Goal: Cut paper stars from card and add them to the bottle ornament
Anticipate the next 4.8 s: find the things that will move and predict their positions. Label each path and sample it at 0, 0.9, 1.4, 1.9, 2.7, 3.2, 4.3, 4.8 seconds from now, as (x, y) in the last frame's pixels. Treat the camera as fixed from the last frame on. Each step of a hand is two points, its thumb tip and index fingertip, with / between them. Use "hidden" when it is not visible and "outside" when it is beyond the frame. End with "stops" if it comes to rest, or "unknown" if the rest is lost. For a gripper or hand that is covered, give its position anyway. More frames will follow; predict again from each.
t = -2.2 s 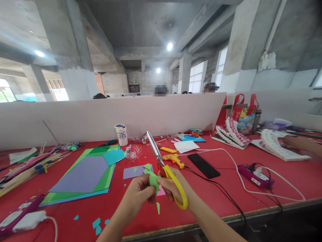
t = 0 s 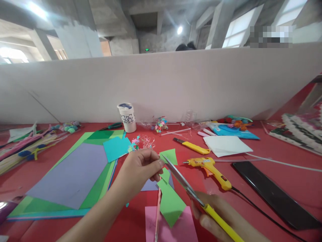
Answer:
small green card piece (star): (169, 157) (168, 157) (168, 157) (168, 156) (170, 155) (169, 154) (168, 153) (164, 152)
left hand: (163, 163)/(160, 169) (163, 163)/(159, 169) (163, 163)/(159, 170) (164, 162)/(160, 169) (168, 164)/(164, 170) (169, 162)/(162, 168) (169, 162)/(161, 168) (162, 155)/(158, 160)
right hand: (196, 217)/(195, 220) (197, 209)/(196, 220) unknown

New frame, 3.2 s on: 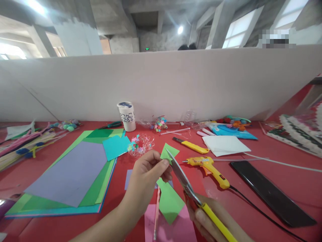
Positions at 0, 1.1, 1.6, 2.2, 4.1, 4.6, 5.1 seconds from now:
small green card piece (star): (169, 153) (168, 152) (164, 150) (161, 151) (166, 156) stops
left hand: (169, 161)/(162, 166) (169, 160)/(161, 166) (162, 153)/(158, 158) (157, 148)/(155, 152) (164, 155)/(162, 161) (163, 158)/(161, 165) (166, 158)/(163, 165)
right hand: (189, 207)/(189, 221) (189, 206)/(186, 220) (194, 201)/(193, 217) (190, 212)/(197, 224) (196, 215)/(194, 224) (193, 215)/(186, 210) (193, 217)/(186, 206)

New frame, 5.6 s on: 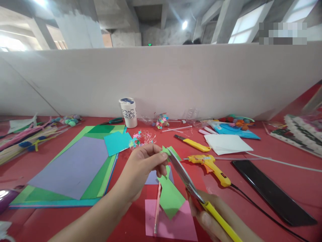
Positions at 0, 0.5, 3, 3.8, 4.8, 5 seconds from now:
right hand: (192, 214)/(186, 205) (194, 203)/(196, 219) (196, 206)/(197, 217) (200, 214)/(197, 218) (195, 215)/(188, 210) (192, 211)/(186, 206)

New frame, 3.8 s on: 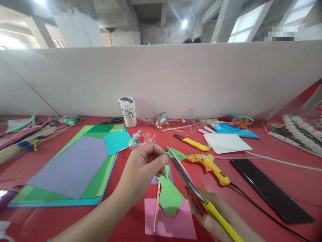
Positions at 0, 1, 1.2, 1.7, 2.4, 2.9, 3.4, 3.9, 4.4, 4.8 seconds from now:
yellow-handled scissors: (198, 196) (198, 197) (197, 197) (196, 197) (196, 196) (214, 181) (213, 181) (205, 181) (201, 181) (202, 179)
small green card piece (star): (172, 155) (173, 156) (173, 156) (172, 156) (171, 156) (191, 184) (185, 182) (155, 169) hidden hidden
angular green card scrap: (167, 169) (167, 169) (167, 169) (167, 169) (167, 169) (167, 169) (167, 169) (167, 169) (167, 169) (180, 174)
left hand: (168, 155)/(165, 161) (169, 156)/(165, 162) (170, 157)/(165, 163) (170, 157)/(165, 163) (170, 157)/(165, 163) (194, 184)/(185, 187) (183, 179)/(180, 183) (153, 166)/(153, 172) (162, 170)/(162, 167) (174, 172)/(171, 173)
right hand: (199, 213)/(197, 217) (194, 213)/(187, 209) (192, 209)/(186, 205) (193, 204)/(181, 217) (190, 203)/(189, 219) (192, 184)/(198, 193) (195, 182)/(199, 197) (190, 182)/(197, 192) (187, 185)/(197, 195) (188, 181)/(198, 194)

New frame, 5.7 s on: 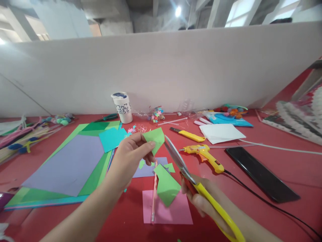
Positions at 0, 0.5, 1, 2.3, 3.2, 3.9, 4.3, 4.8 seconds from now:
angular green card scrap: (154, 139) (160, 145) (159, 146) (157, 146) (158, 147) (164, 150) stops
left hand: (156, 142)/(155, 147) (162, 149)/(165, 151) (164, 149)/(166, 151) (163, 148)/(165, 151) (160, 146)/(159, 152) (165, 150)/(163, 158) (166, 151)/(160, 160) (165, 151)/(160, 160)
right hand: (181, 196)/(188, 198) (186, 200)/(193, 204) (189, 195)/(194, 205) (184, 190)/(183, 204) (191, 198)/(195, 204) (195, 194)/(190, 205) (190, 192)/(180, 202) (189, 193)/(186, 206)

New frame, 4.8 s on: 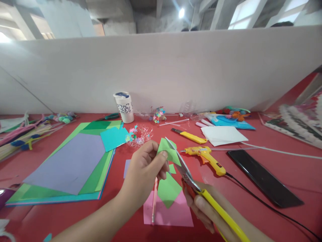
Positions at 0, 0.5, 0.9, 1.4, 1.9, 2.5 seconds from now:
angular green card scrap: (169, 151) (169, 150) (168, 150) (160, 148) (161, 140) (158, 139)
left hand: (168, 152)/(162, 160) (167, 152)/(163, 161) (167, 151)/(163, 161) (165, 149)/(162, 151) (157, 147)/(155, 148) (161, 142)/(157, 150)
right hand: (191, 194)/(187, 207) (189, 193)/(191, 209) (187, 191)/(187, 206) (191, 190)/(196, 205) (193, 194)/(195, 207) (188, 194)/(196, 208)

